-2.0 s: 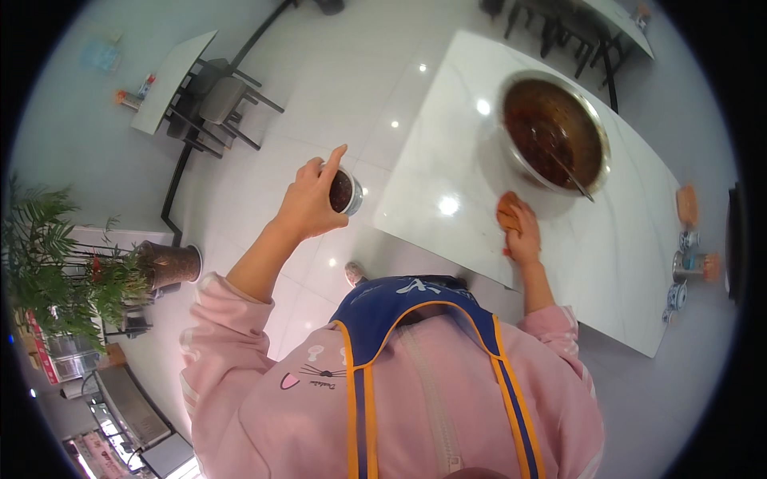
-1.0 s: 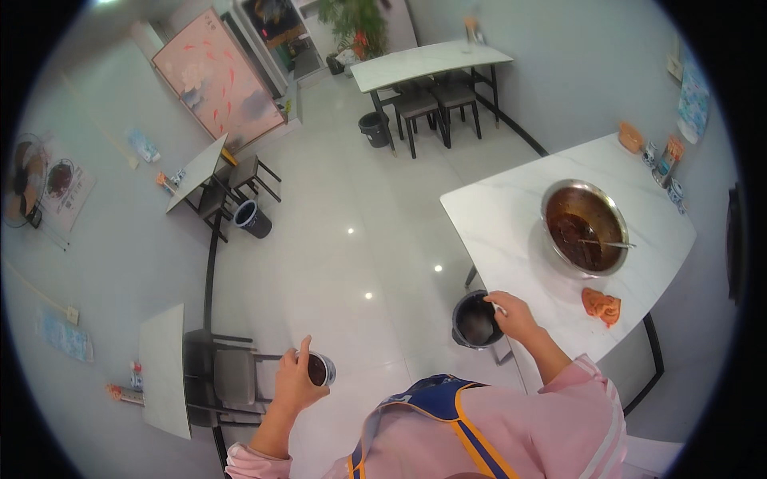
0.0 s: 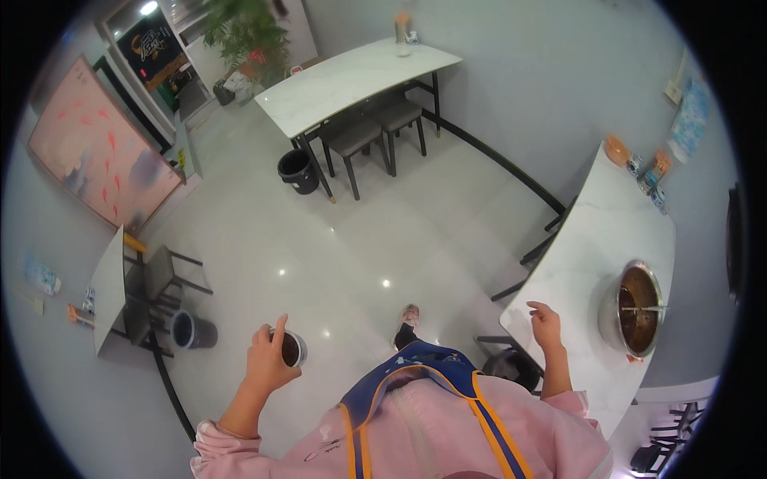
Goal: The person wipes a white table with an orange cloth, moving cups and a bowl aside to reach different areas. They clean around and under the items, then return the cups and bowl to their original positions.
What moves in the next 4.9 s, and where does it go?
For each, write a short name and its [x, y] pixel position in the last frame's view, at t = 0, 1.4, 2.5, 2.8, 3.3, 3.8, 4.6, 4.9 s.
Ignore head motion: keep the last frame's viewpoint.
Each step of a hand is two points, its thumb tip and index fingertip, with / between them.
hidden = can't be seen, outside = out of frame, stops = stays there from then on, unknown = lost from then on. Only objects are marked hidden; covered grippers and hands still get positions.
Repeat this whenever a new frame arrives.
blue and white ceramic cup of chili sauce: [291, 348] [389, 71] [436, 56] stops
left hand: [293, 370]/[283, 317] [385, 75]/[396, 57] [435, 60]/[442, 48] [435, 60]/[442, 50] [434, 61]/[441, 51] [436, 60]/[438, 47] [332, 144]/[328, 151] [338, 140]/[336, 148]
right hand: [537, 317]/[530, 305] [503, 155]/[501, 152] [499, 119]/[501, 123] [502, 125]/[503, 127] [502, 126]/[500, 125] [502, 119]/[499, 119] [446, 101]/[441, 104] [437, 94]/[430, 97]

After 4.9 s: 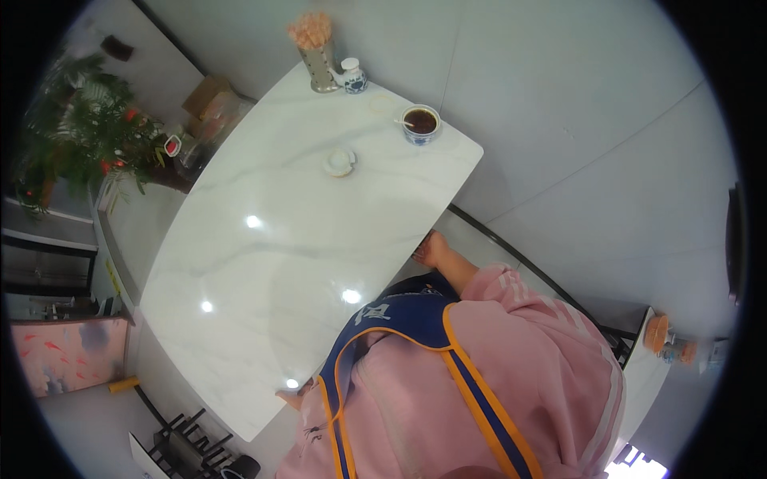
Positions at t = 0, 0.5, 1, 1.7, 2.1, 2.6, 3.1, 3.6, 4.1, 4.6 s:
blue and white ceramic lid: [339, 160] [339, 160] [339, 160] [339, 160] [339, 160] [339, 160] [339, 160] [339, 160] [338, 163] [350, 181]
left hand: [293, 383]/[294, 380] [291, 370]/[295, 371] [286, 364]/[293, 366] [284, 362]/[295, 366] [284, 364]/[297, 369] [284, 365]/[300, 371] [286, 369]/[305, 375] [296, 380]/[322, 380] [328, 347]/[335, 350] [335, 307]/[337, 307]
right hand: [422, 226]/[408, 229] [425, 208]/[417, 201] [427, 215]/[417, 211] [432, 220]/[422, 214] [441, 209]/[427, 204] [443, 205]/[426, 199] [444, 201]/[428, 198] [442, 201]/[431, 205] [345, 164]/[354, 158] [350, 184]/[350, 189]

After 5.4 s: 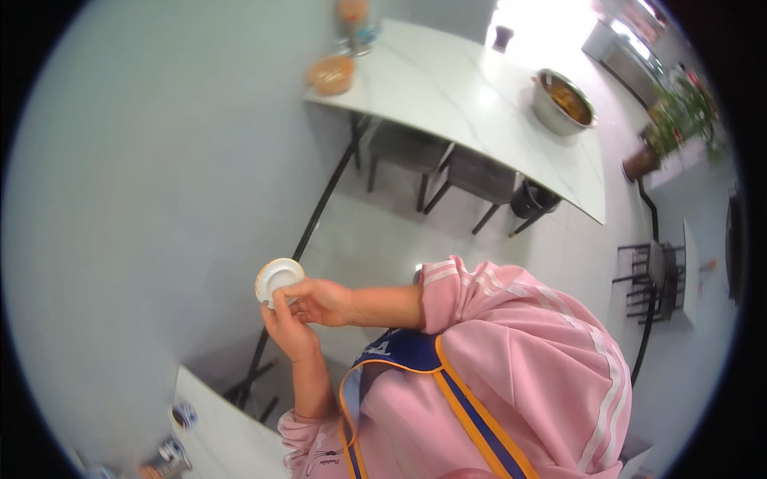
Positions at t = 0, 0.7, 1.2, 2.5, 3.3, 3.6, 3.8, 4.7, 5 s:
orange cloth: hidden hidden [542, 70] [519, 81] [515, 125] [491, 50] [478, 37] [524, 71] [528, 51]
blue and white ceramic lid: [279, 283] [375, 163] [382, 102] [388, 99] [423, 79] [443, 80] [462, 90] [470, 57] [485, 74]
left hand: [276, 292]/[276, 284] [373, 156]/[369, 156] [379, 94]/[377, 97] [386, 91]/[384, 94] [423, 72]/[419, 75] [444, 76]/[440, 76] [467, 79]/[463, 79] [469, 54]/[462, 56] [487, 73]/[478, 72]
right hand: [283, 289]/[272, 287] [485, 180]/[481, 175] [498, 99]/[501, 89] [520, 98]/[524, 93] [516, 147]/[518, 137] [495, 84]/[489, 78] [465, 69]/[462, 64] [499, 81]/[492, 83] [502, 65]/[495, 67]

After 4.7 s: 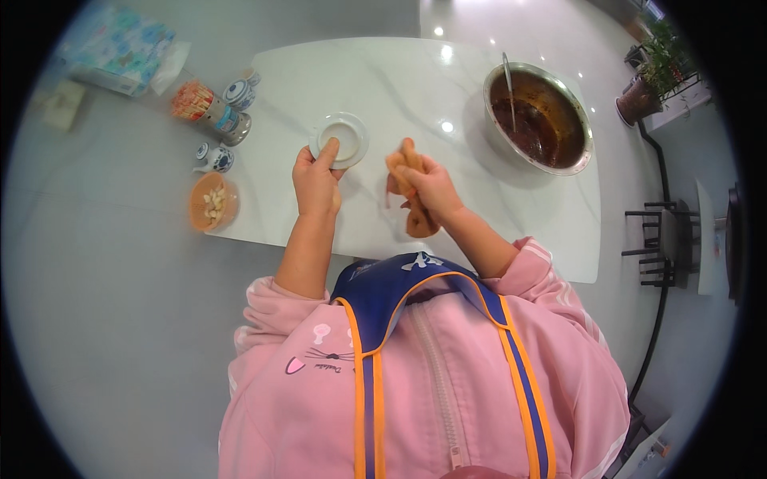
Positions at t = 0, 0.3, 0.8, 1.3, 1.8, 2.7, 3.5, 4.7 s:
orange cloth: [411, 189] [404, 151] [399, 174] [386, 201] [381, 146] [387, 168] [388, 190] [406, 196]
blue and white ceramic lid: [340, 140] [374, 157] [367, 164] [356, 139] [357, 167] [358, 170] [343, 168] [378, 153]
left hand: [336, 138]/[331, 138] [372, 160]/[364, 153] [372, 155]/[367, 153] [349, 133]/[346, 131] [335, 141]/[360, 138] [328, 149]/[353, 152] [313, 151]/[339, 152] [372, 166]/[378, 159]
right hand: [398, 162]/[393, 160] [390, 141]/[387, 136] [389, 147]/[386, 148] [373, 184]/[377, 180] [373, 165]/[375, 129] [405, 168]/[394, 168] [397, 189]/[391, 184] [396, 149]/[391, 159]

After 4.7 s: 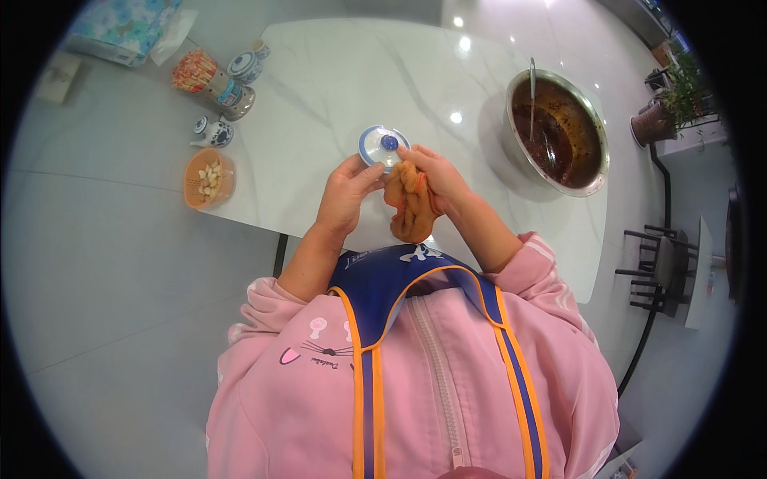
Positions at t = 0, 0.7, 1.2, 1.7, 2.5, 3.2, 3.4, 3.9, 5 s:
orange cloth: [410, 201] [380, 142] [420, 179] [375, 168] [410, 176] [444, 190] [444, 190] [441, 201] [364, 211]
blue and white ceramic lid: [385, 148] [364, 141] [383, 163] [385, 181] [362, 167] [273, 225] [247, 246] [255, 248] [346, 171]
left hand: [376, 162]/[383, 154] [353, 150]/[367, 150] [363, 163]/[375, 168] [372, 169]/[381, 171] [345, 167]/[355, 171] [258, 240]/[273, 234] [234, 261]/[248, 254] [239, 259]/[253, 253] [338, 179]/[350, 181]
right hand: [404, 146]/[397, 155] [382, 178]/[362, 166] [419, 147]/[404, 134] [382, 162]/[375, 165] [421, 150]/[418, 147] [338, 195]/[333, 187] [412, 161]/[412, 139] [471, 150]/[476, 146] [358, 189]/[353, 180]

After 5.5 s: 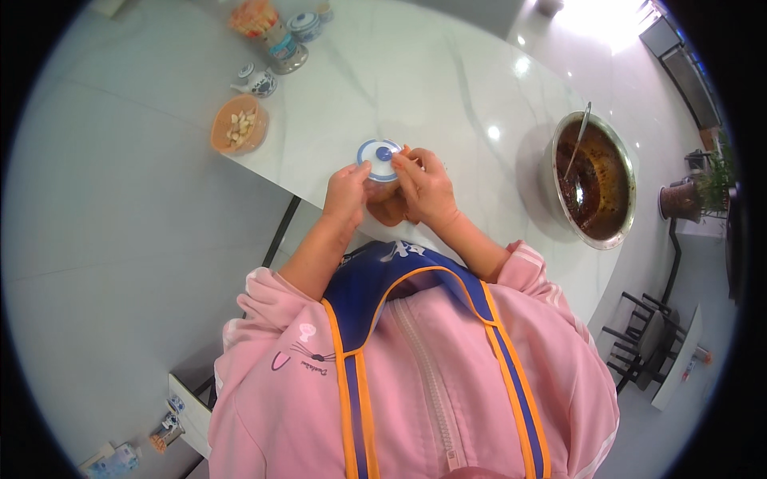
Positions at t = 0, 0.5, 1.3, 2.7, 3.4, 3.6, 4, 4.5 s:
orange cloth: [389, 204] [406, 193] [395, 201] hidden hidden hidden hidden hidden
blue and white ceramic lid: [381, 159] [363, 164] [354, 179] [178, 343] [160, 389] [151, 386] [157, 372] [160, 373]
left hand: [368, 162]/[380, 164] [348, 169]/[357, 169] [340, 185]/[351, 184] [183, 353]/[187, 348] [168, 396]/[165, 403] [185, 414]/[181, 418] [221, 430]/[220, 430] [224, 431]/[224, 430]
right hand: [400, 169]/[396, 159] [449, 147]/[442, 144] [420, 162]/[416, 152] [180, 342]/[178, 335] [160, 388]/[156, 383] [152, 384]/[147, 382] [156, 371]/[154, 372] [158, 370]/[157, 371]

